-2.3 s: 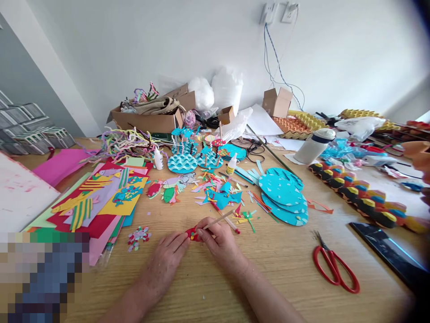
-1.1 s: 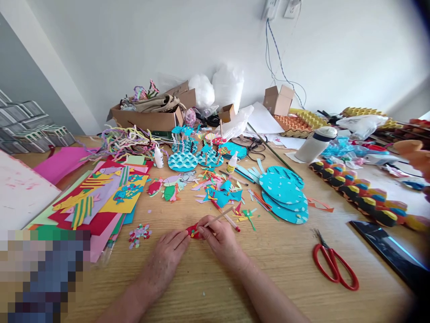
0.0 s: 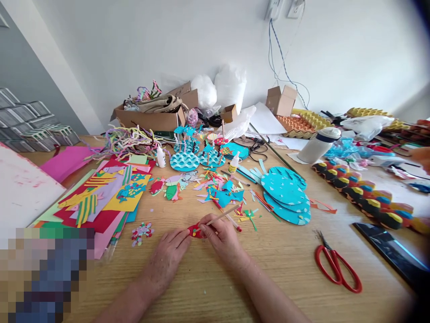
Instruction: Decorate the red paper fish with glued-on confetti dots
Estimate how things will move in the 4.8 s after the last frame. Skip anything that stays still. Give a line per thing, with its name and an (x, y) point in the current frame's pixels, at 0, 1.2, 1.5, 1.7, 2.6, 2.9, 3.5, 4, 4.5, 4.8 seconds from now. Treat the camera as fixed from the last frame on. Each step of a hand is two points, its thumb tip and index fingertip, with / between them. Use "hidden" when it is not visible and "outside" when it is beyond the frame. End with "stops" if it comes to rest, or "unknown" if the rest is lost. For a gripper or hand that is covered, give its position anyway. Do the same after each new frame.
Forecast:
thin wooden stick: (220, 216) (245, 215) (245, 216) (243, 214) (245, 215) (244, 214) (243, 213) (244, 213) (249, 210) (229, 216)
left hand: (181, 242)/(191, 238) (144, 218)/(150, 217) (133, 236)/(142, 238) (133, 243)/(147, 232) (138, 238)/(150, 230) (139, 229)/(142, 234) (128, 240)/(137, 235) (134, 232)/(138, 236) (163, 240)/(180, 238) (178, 242)/(191, 236)
right hand: (200, 225)/(198, 231) (219, 215)/(215, 219) (218, 217)/(214, 222) (217, 217)/(215, 222) (217, 218)/(215, 226) (217, 218)/(215, 227) (217, 217)/(214, 224) (218, 216)/(216, 223) (222, 213)/(218, 218) (210, 220)/(207, 228)

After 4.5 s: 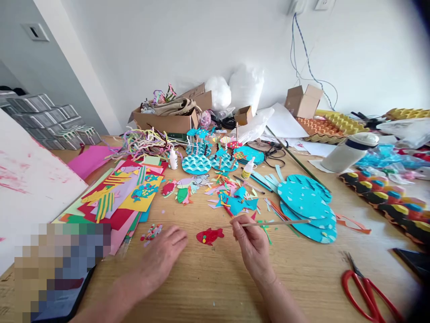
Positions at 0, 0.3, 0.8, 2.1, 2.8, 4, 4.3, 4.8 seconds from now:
thin wooden stick: (265, 223) (242, 228) (232, 228) (264, 216) (262, 217) stops
left hand: (173, 245)/(189, 244) (188, 247)/(201, 242) (190, 248)/(201, 243) (147, 237)/(156, 233) (147, 238)/(155, 234) (151, 231)/(155, 235) (147, 229)/(148, 234) (140, 237)/(144, 239)
right hand: (235, 224)/(230, 228) (221, 230)/(218, 238) (214, 232)/(212, 239) (251, 216)/(246, 223) (252, 216)/(247, 224) (247, 216)/(242, 224) (246, 218)/(242, 226) (244, 221)/(240, 230)

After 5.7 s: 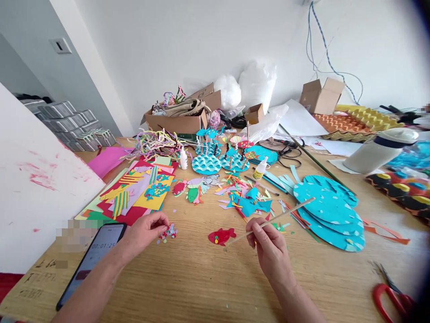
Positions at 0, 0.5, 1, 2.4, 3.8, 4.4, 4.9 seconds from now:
left hand: (167, 227)/(166, 229) (162, 225)/(164, 228) (164, 226)/(169, 229) (169, 226)/(173, 231) (160, 221)/(163, 224) (163, 231)/(167, 230) (170, 227)/(173, 232)

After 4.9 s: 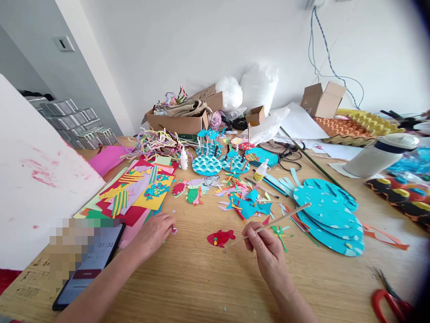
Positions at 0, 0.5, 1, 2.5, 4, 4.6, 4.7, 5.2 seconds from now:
left hand: (170, 227)/(172, 233) (164, 231)/(170, 231) (159, 234)/(162, 236) (163, 227)/(168, 219) (162, 229)/(163, 227) (168, 226)/(167, 228) (166, 226)/(163, 229) (163, 233)/(167, 233)

